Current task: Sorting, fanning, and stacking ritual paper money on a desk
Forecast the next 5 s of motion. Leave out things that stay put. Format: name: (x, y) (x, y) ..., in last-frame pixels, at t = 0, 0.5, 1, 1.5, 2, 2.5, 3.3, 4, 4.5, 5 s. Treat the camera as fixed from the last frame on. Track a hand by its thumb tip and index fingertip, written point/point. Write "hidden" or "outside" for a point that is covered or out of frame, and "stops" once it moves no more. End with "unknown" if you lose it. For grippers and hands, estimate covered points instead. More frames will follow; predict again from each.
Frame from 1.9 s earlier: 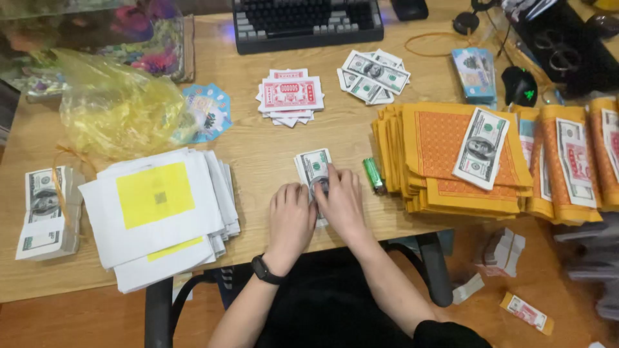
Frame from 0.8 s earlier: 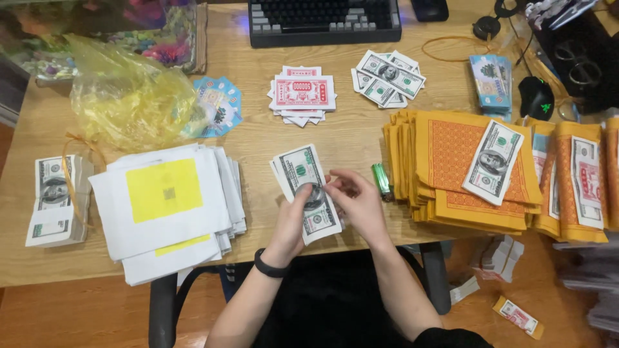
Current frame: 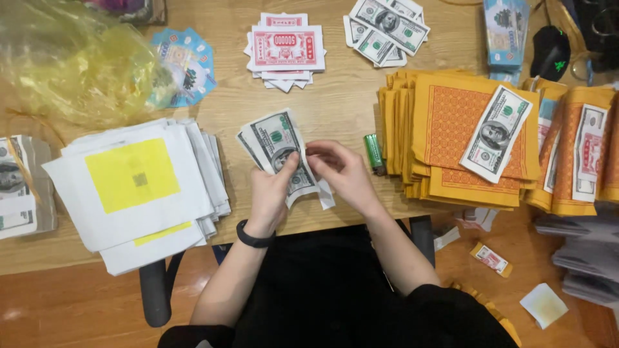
thick stack of imitation dollar bills: (282, 158) (301, 162) (280, 170) (285, 180) (298, 187) (308, 192) (298, 180) (319, 178) (295, 185) (299, 180)
left hand: (300, 149)/(294, 148) (319, 153)/(308, 144) (310, 166)/(298, 162) (318, 181)/(302, 172) (321, 183)/(307, 173) (309, 177)/(310, 173) (291, 163)/(293, 165) (310, 191)/(320, 161) (317, 176)/(314, 182) (296, 168)/(305, 176)
right hand: (307, 162)/(305, 143) (314, 151)/(320, 148) (328, 162)/(333, 155) (322, 176)/(330, 166) (328, 174)/(327, 173) (332, 175)/(337, 175) (342, 164)/(341, 162) (323, 181)/(329, 149) (300, 193)/(306, 167) (330, 166)/(336, 165)

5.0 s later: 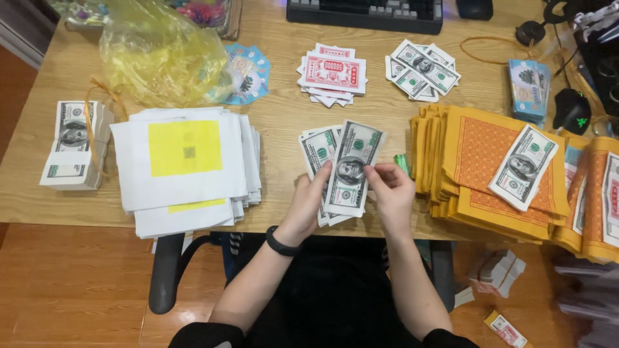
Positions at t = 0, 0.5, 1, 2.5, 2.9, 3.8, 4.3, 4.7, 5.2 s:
green lighter: (402, 164) (402, 164) (402, 164) (371, 171) (372, 159) (307, 175) (304, 183) (300, 203) (315, 216)
thick stack of imitation dollar bills: (339, 172) (322, 177) (334, 176) (314, 181) (316, 185) (303, 179) (294, 185) (301, 190) (310, 191)
left hand: (345, 148)/(346, 168) (343, 162)/(334, 166) (332, 153)/(335, 162) (313, 161)/(339, 165) (315, 173)/(335, 173) (284, 171)/(317, 147) (289, 170)/(320, 153) (282, 183)/(310, 167) (293, 173)/(332, 154)
right hand: (368, 168)/(373, 168) (365, 174)/(373, 174) (357, 171)/(360, 167) (371, 187)/(377, 165) (369, 182)/(369, 164) (309, 189)/(313, 179) (302, 199)/(305, 172) (308, 211)/(307, 202) (329, 207)/(319, 202)

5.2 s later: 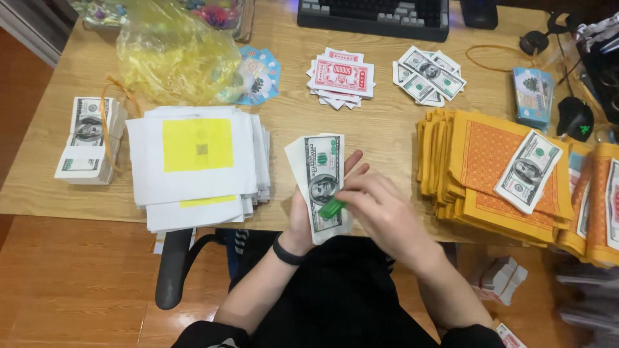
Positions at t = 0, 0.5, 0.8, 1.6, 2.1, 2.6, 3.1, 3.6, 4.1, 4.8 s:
green lighter: (331, 208) (330, 191) (330, 221) (330, 217) (327, 191) (324, 191) (320, 195) (326, 211) (324, 207) (320, 208)
thick stack of imitation dollar bills: (322, 187) (324, 191) (325, 193) (330, 195) (329, 192) (330, 192) (328, 191) (336, 187) (327, 187) (327, 189)
left hand: (307, 168)/(345, 152) (315, 169)/(351, 156) (308, 173)/(352, 159) (301, 169)/(341, 163) (300, 160)/(340, 165) (299, 161)/(341, 164) (292, 163)/(334, 163) (295, 160)/(338, 159) (294, 155)/(338, 153) (287, 163)/(329, 160)
right hand: (344, 201)/(335, 195) (331, 206)/(334, 189) (341, 210)/(329, 208) (336, 215)/(330, 211) (332, 203)/(330, 187) (326, 202)/(329, 190) (330, 201)/(329, 192) (340, 205)/(333, 202) (342, 214)/(328, 197) (338, 209)/(328, 204)

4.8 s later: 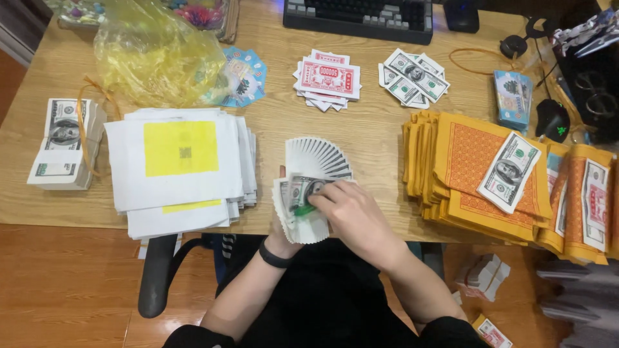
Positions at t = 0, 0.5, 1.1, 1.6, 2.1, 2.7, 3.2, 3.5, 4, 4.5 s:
green lighter: (305, 208) (306, 199) (328, 177) (342, 193) hidden hidden hidden hidden hidden hidden
thick stack of imitation dollar bills: (312, 189) (314, 185) (342, 169) (311, 157) (355, 150) (390, 166) (384, 171) (383, 174) (380, 175) (378, 193)
left hand: (272, 164)/(314, 159) (281, 178)/(309, 176) (327, 194)/(320, 151) (286, 166)/(283, 153) (336, 168)/(325, 153) (334, 144)/(334, 126) (335, 139)/(339, 132) (339, 141)/(343, 135) (336, 146)/(329, 119) (356, 187)/(365, 173)
right hand: (322, 209)/(313, 204) (305, 214)/(308, 199) (320, 189)/(332, 181) (337, 204)/(339, 190) (351, 172)/(348, 171) (384, 179)/(397, 158) (379, 181)/(388, 157) (378, 179)/(385, 155) (374, 183)/(382, 160) (362, 190)/(370, 171)

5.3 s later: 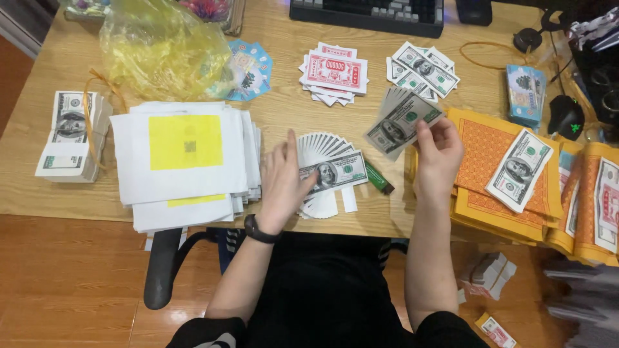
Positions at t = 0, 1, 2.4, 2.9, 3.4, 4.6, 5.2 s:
thick stack of imitation dollar bills: (326, 174) (322, 168) (322, 168) (327, 166) (325, 169) (325, 170) (319, 186)
small bunch of imitation dollar bills: (402, 122) (360, 157) (428, 63) (414, 66) stops
left hand: (315, 173)/(291, 132) (372, 184)/(382, 168) (335, 156)/(350, 147) (325, 185)/(328, 176) (326, 191)/(326, 180) (327, 190)/(326, 181) (326, 159)/(315, 164)
right hand: (419, 124)/(424, 120) (383, 134)/(366, 96) (454, 55)/(455, 57) (469, 26)/(467, 25) (350, 129)/(330, 129) (340, 149)/(324, 128) (347, 144)/(319, 109)

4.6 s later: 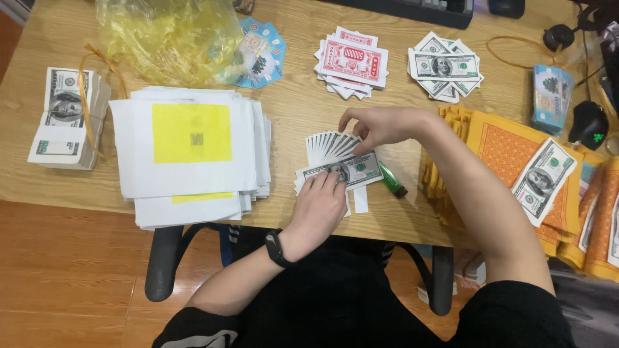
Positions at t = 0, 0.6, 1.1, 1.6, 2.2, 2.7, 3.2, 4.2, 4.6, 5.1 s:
thick stack of imitation dollar bills: (338, 171) (330, 186) (330, 186) (330, 186) (330, 186) (330, 186) (330, 186) (330, 186) (330, 186) (333, 179)
small bunch of imitation dollar bills: hidden (354, 170) (347, 150) (345, 179) (307, 168) (297, 150) (295, 159) (470, 64) (451, 58) (447, 59)
left hand: (341, 196)/(341, 187) (346, 169)/(334, 173) (338, 155)/(339, 148) (351, 181)/(367, 169) (317, 173)/(311, 121) (313, 162)/(299, 109) (318, 168)/(296, 127) (323, 166)/(329, 135) (358, 180)/(369, 160) (343, 186)/(340, 183)
right hand: (358, 155)/(343, 130) (372, 157)/(344, 116) (351, 143)/(354, 125) (363, 156)/(366, 115) (334, 212)/(340, 173) (337, 218)/(354, 165) (363, 185)/(353, 163) (494, 23)/(494, 25) (464, 24)/(462, 21) (458, 60)/(461, 59)

